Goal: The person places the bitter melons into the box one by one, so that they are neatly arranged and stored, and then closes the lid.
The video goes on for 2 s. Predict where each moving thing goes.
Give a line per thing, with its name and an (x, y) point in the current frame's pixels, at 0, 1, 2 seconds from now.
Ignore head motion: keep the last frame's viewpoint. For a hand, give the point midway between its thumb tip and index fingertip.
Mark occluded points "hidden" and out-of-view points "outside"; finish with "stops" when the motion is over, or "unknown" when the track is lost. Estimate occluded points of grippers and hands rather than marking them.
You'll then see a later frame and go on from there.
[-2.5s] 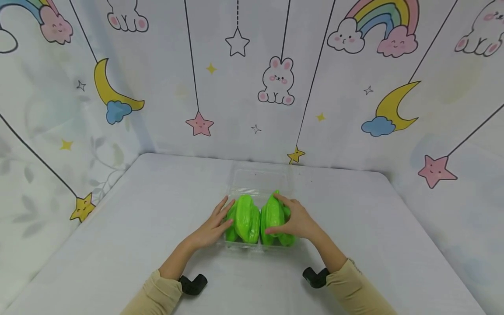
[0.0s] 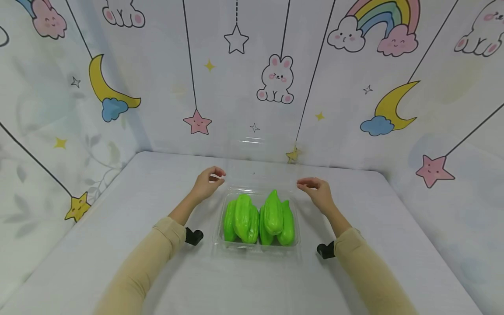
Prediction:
clear plastic hinged box lid: (261, 163) (260, 211) (260, 217)
left hand: (225, 178) (221, 209) (218, 236)
right hand: (299, 184) (305, 204) (301, 249)

